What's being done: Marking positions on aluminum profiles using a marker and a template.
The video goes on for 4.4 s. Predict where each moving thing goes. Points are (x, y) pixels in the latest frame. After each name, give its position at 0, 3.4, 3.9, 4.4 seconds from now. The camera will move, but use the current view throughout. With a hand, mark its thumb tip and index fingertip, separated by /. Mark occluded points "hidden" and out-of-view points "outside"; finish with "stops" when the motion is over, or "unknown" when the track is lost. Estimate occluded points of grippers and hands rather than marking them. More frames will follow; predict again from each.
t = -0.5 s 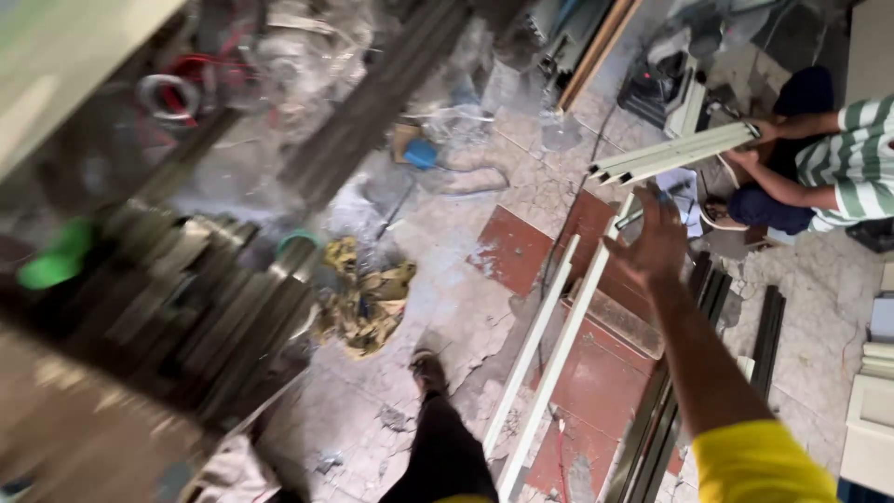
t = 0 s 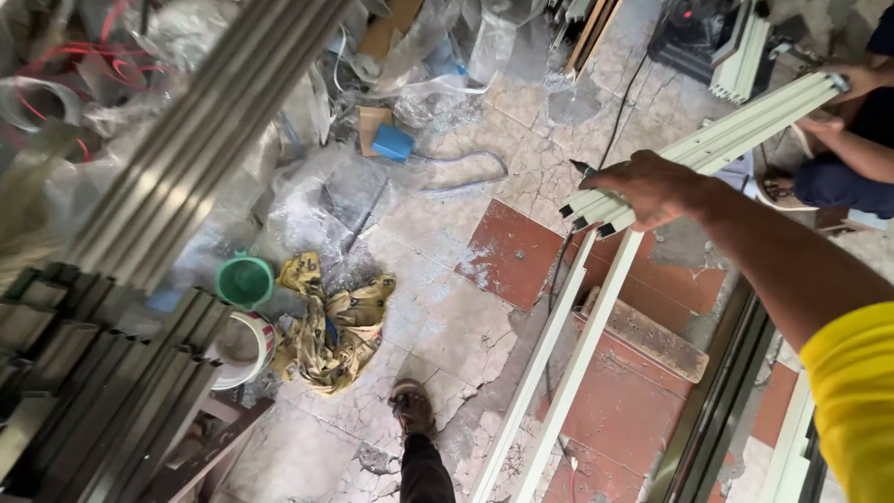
bundle of three cream aluminum profiles: (705, 151) outside outside outside
black marker: (585, 170) outside outside outside
left hand: (327, 445)/(336, 429) outside outside outside
right hand: (638, 231)/(581, 184) outside outside outside

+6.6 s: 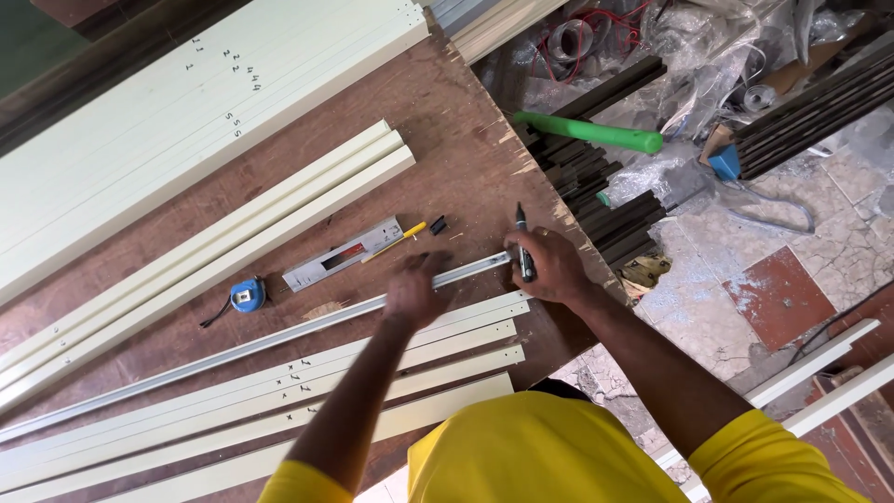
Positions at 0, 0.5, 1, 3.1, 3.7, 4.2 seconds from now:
black marker: (524, 245) (551, 237) (520, 240) hidden hidden hidden
single cream aluminum profile: (251, 347) (277, 331) (285, 338) (201, 274) stops
pair of cream aluminum profiles: hidden hidden hidden outside outside (293, 365)
left hand: (460, 287)/(452, 257) (518, 266)/(507, 230) (512, 261)/(498, 239) outside outside/(524, 485) (412, 454)/(419, 364)
right hand: (519, 262)/(513, 241) (531, 236)/(533, 234) (510, 250)/(510, 236) outside outside unknown

